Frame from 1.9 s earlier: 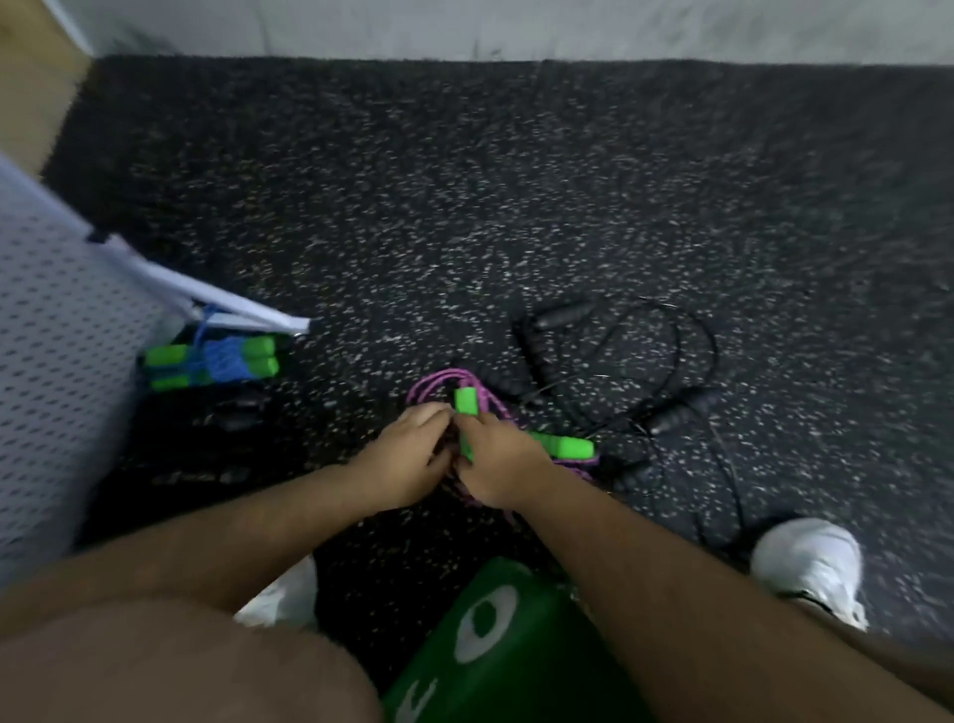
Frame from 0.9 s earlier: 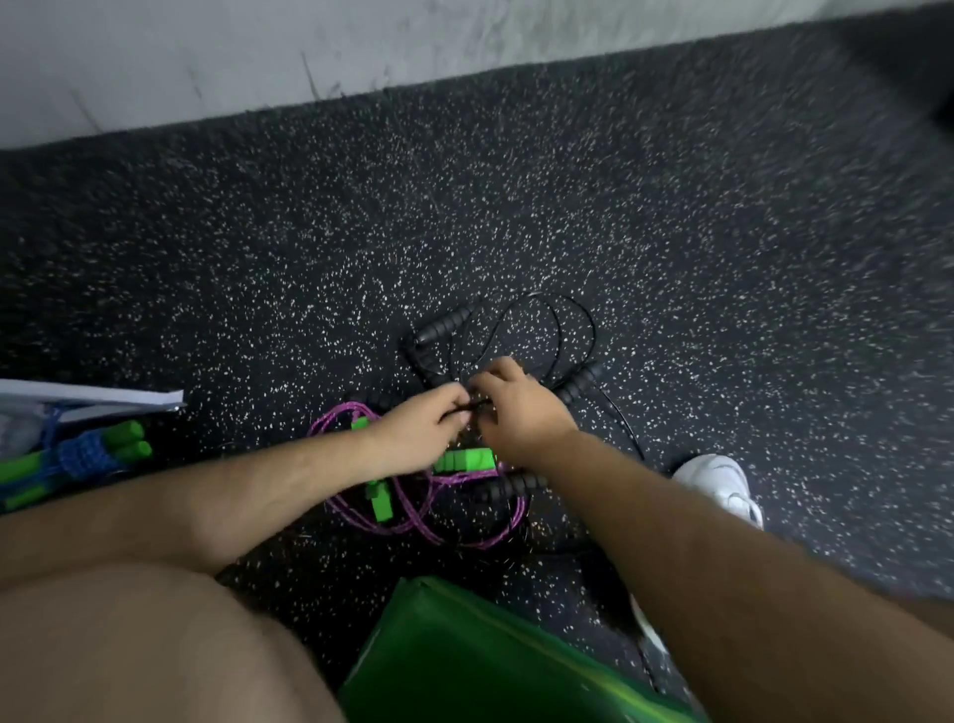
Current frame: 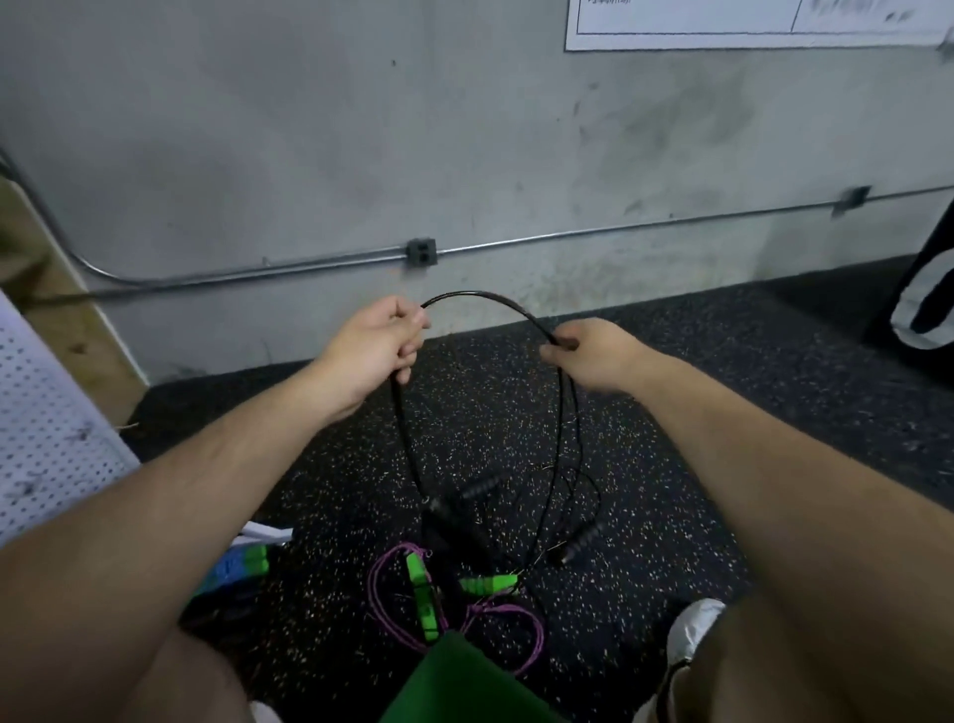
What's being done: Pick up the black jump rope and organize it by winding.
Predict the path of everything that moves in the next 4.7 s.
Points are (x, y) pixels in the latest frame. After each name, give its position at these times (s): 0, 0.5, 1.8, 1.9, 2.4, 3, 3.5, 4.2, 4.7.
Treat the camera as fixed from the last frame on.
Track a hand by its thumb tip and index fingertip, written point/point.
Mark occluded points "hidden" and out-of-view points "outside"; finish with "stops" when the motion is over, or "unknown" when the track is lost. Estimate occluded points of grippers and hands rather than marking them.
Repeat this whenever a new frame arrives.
black jump rope: (402, 417) (423, 410) (451, 400) (449, 404) (478, 391) (433, 409) (443, 390) stops
left hand: (421, 317)/(427, 333) (451, 338)/(464, 349) (462, 364)/(465, 352) (470, 360)/(476, 369) (445, 311)/(458, 312) (450, 314)/(467, 341) (397, 229)/(421, 254) (374, 189)/(401, 213) (379, 190)/(403, 212)
right hand: (538, 341)/(545, 351) (534, 245)/(519, 220) (453, 300)/(451, 323) (448, 294)/(442, 299) (469, 332)/(473, 358) (478, 298)/(481, 326) (492, 404)/(505, 423) (499, 428)/(514, 444) (513, 452)/(521, 466)

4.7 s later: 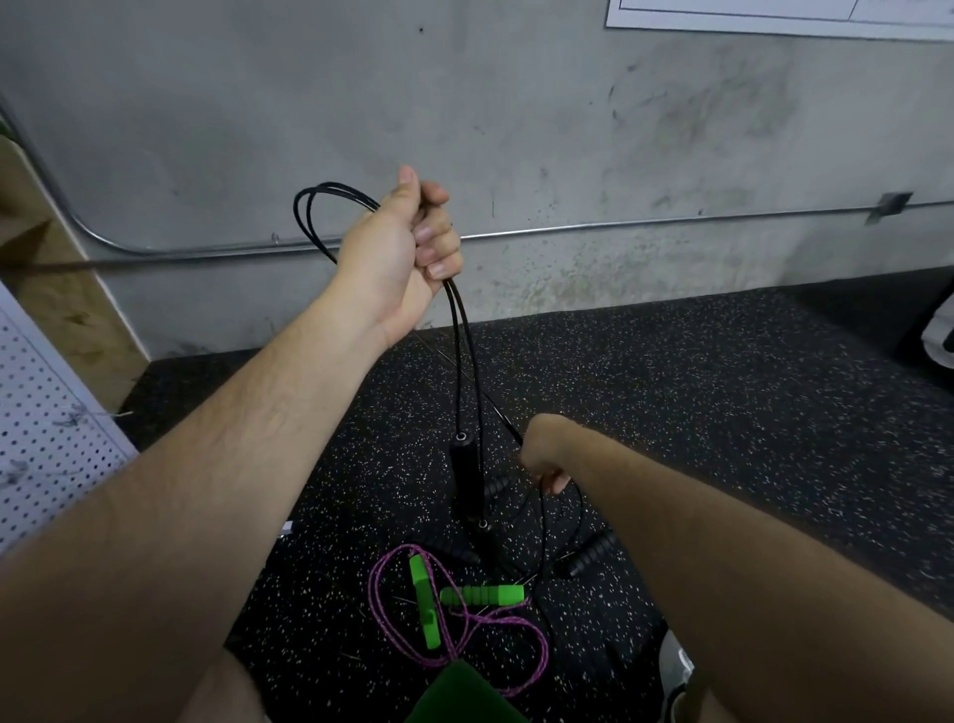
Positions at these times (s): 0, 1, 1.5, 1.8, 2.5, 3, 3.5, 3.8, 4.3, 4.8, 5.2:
black jump rope: (467, 395) (472, 428) (480, 442) (481, 458) (481, 469) (478, 397) (458, 380) (457, 396) (453, 376) (466, 379) (454, 362)
left hand: (411, 174)/(439, 202) (475, 274)/(493, 286) (500, 377)/(514, 393) (502, 368)/(514, 388) (501, 380)/(511, 401) (450, 309)/(470, 321) (404, 323)/(416, 345) (430, 429)/(460, 333) (432, 404)/(425, 344) (468, 404)/(474, 315) (459, 381)/(483, 319)
right hand: (535, 468)/(542, 483) (473, 370)/(468, 380) (516, 314)/(517, 328) (504, 329)/(518, 348) (554, 282)/(552, 311) (439, 446)/(508, 354) (463, 426)/(475, 374) (465, 443)/(474, 393) (467, 418)/(465, 335) (465, 401)/(484, 344) (443, 415)/(491, 351)

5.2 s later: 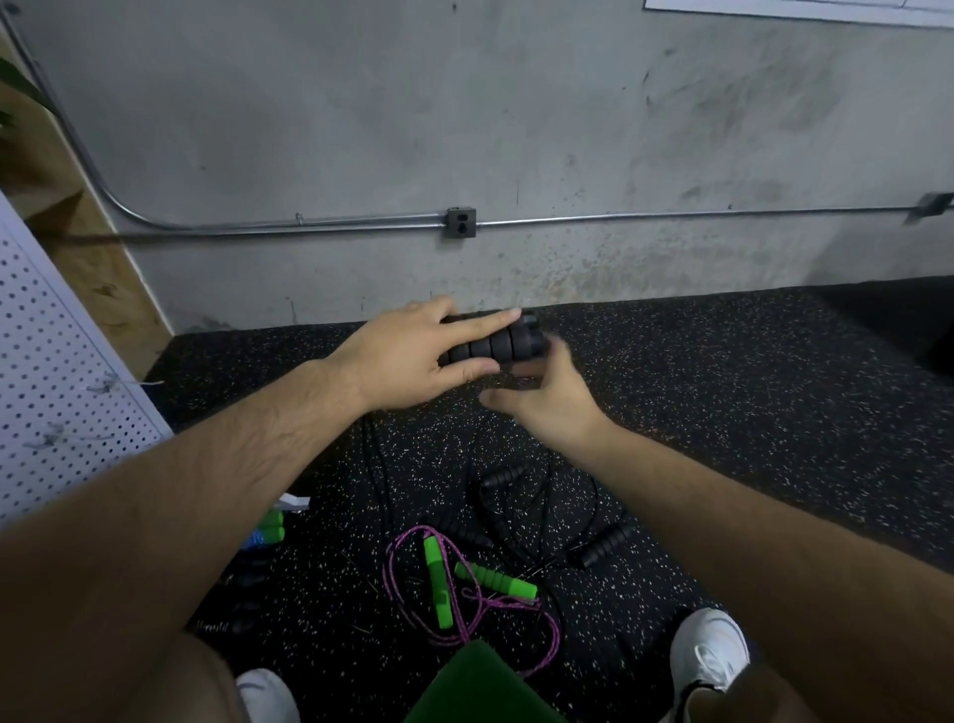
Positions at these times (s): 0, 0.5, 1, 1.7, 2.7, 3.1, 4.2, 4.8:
black jump rope: (489, 343) (459, 352) (439, 378) (485, 403) (480, 378) (459, 381) (461, 360) (519, 419)
left hand: (493, 362)/(520, 300) (474, 367)/(495, 309) (438, 395)/(475, 335) (486, 436)/(511, 346) (470, 397)/(474, 315) (449, 415)/(456, 345) (451, 387)/(442, 314) (512, 440)/(505, 364)
right hand: (473, 396)/(521, 335) (355, 427)/(355, 448) (500, 374)/(500, 392) (509, 392)/(529, 389) (487, 419)/(479, 445) (495, 367)/(505, 381) (470, 411)/(489, 439) (530, 357)/(526, 360)

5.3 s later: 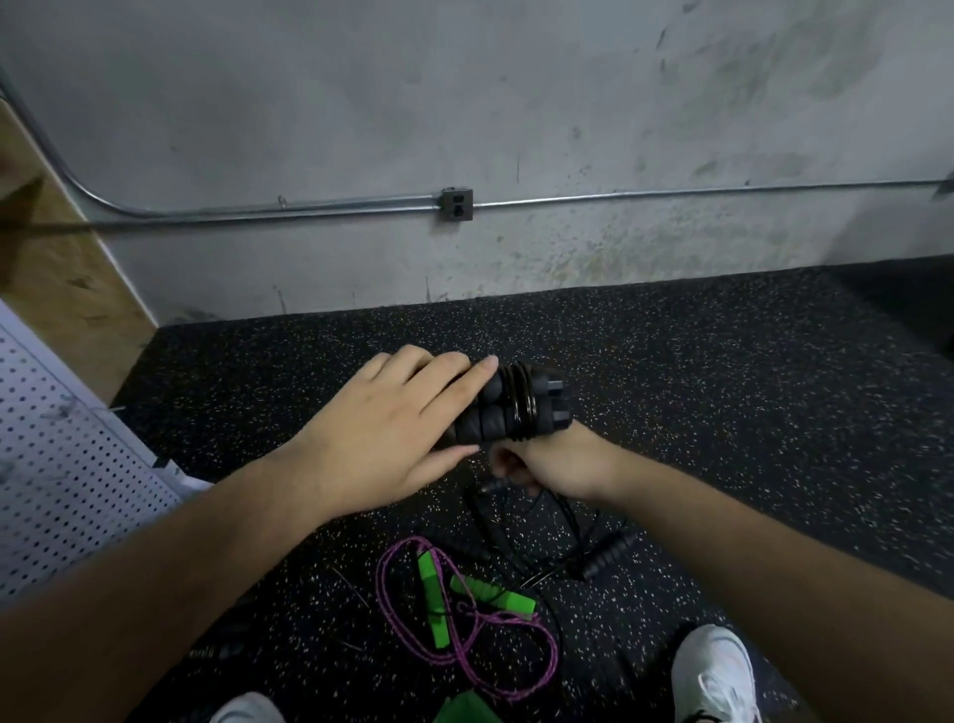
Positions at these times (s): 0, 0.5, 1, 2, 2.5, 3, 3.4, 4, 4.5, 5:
black jump rope: (495, 408) (445, 378) (468, 437) (423, 386) (512, 461) (459, 397) (474, 448) (464, 384) (445, 443) (525, 461)
left hand: (466, 443)/(477, 354) (426, 417)/(423, 340) (446, 463)/(475, 401) (412, 415)/(416, 352) (484, 500)/(508, 423) (441, 429)/(439, 357) (458, 476)/(479, 413) (438, 423)/(441, 351) (419, 464)/(443, 403) (498, 493)/(499, 379)
right hand: (492, 436)/(493, 469) (473, 429)/(498, 461) (504, 409)/(509, 400) (465, 433)/(487, 462) (525, 403)/(530, 407) (457, 459)/(463, 490) (500, 404)/(508, 416) (454, 455)/(445, 483) (469, 441)/(479, 462) (519, 425)/(509, 435)

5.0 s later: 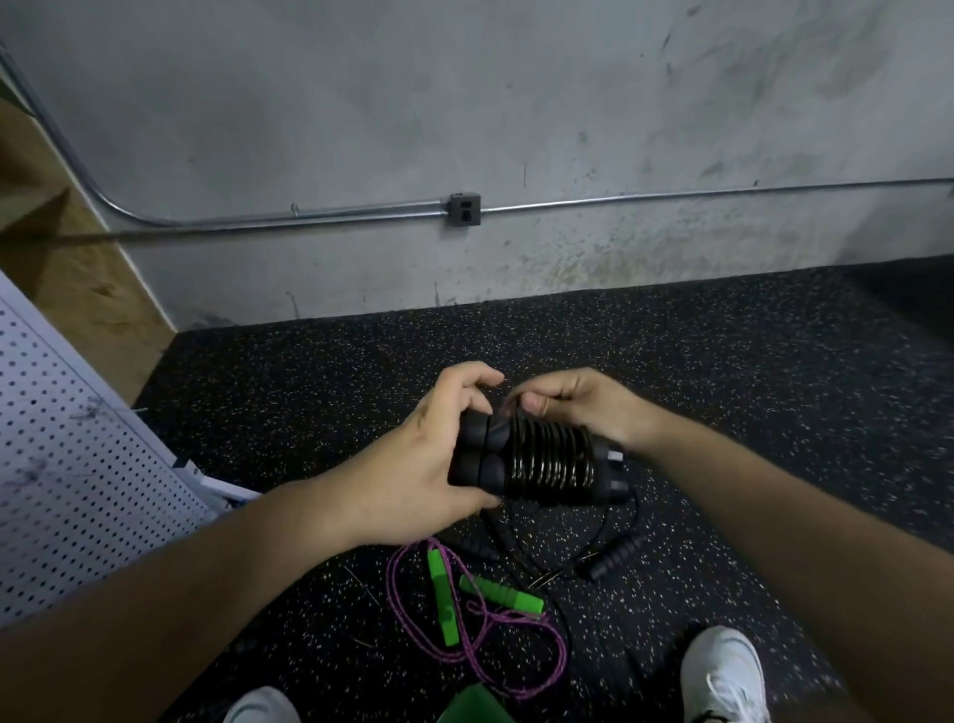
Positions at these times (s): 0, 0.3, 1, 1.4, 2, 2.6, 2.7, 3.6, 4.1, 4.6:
black jump rope: (529, 458) (464, 358) (437, 323) (467, 331) (464, 346) (472, 349) (471, 348) (471, 354) (473, 338) (479, 347)
left hand: (502, 488)/(503, 378) (471, 398)/(453, 349) (438, 355)/(430, 284) (464, 377)/(467, 314) (450, 404)/(455, 301) (462, 416)/(465, 302) (462, 415)/(466, 301) (463, 413)/(470, 310) (468, 383)/(465, 295) (481, 394)/(474, 311)
right hand: (524, 423)/(514, 433) (458, 433)/(448, 442) (463, 387)/(450, 366) (457, 409)/(471, 406) (537, 397)/(498, 368) (521, 430)/(503, 394) (524, 429)/(506, 392) (498, 415)/(486, 411) (492, 389)/(487, 354) (488, 391)/(483, 387)

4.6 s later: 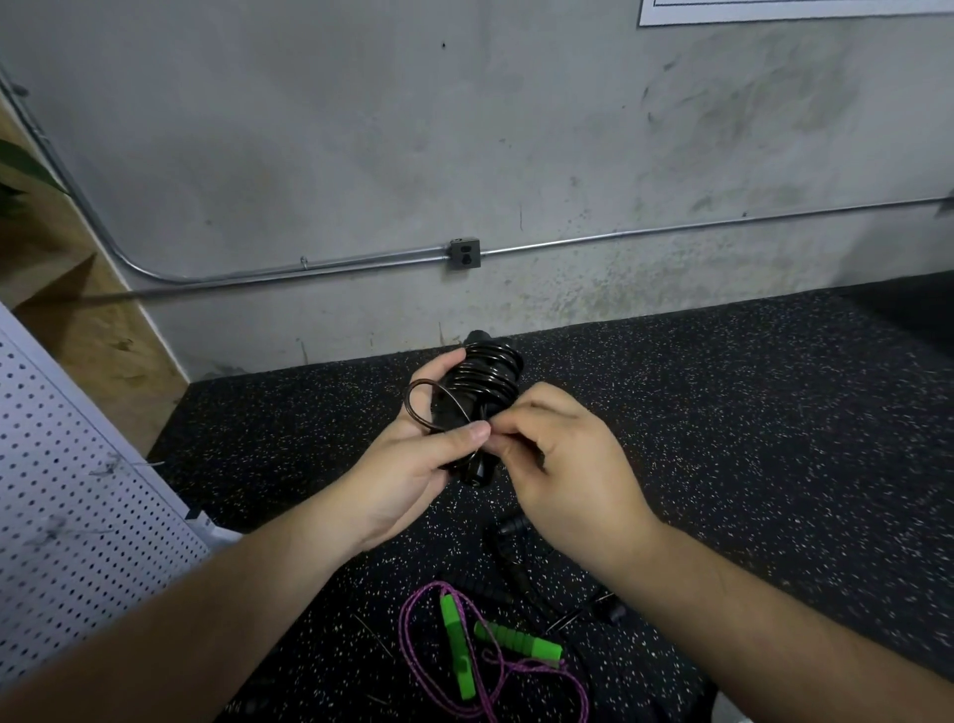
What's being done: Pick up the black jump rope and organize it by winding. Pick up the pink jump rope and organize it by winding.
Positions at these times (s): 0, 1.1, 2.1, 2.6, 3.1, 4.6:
black jump rope: (477, 395) (437, 400) (210, 616) (173, 721) (183, 711) hidden
pink jump rope with green handles: (489, 654) (489, 654) (489, 654) (489, 654) (489, 654) (474, 604)
left hand: (482, 438)/(473, 358) (403, 388)/(384, 350) (204, 636)/(168, 588) (175, 722)/(133, 689) (356, 631)/(352, 596) (478, 453)/(493, 454)
right hand: (489, 435)/(483, 431) (466, 431)/(465, 357) (252, 636)/(247, 581) outside/(196, 693) (362, 637)/(359, 604) (514, 443)/(527, 457)

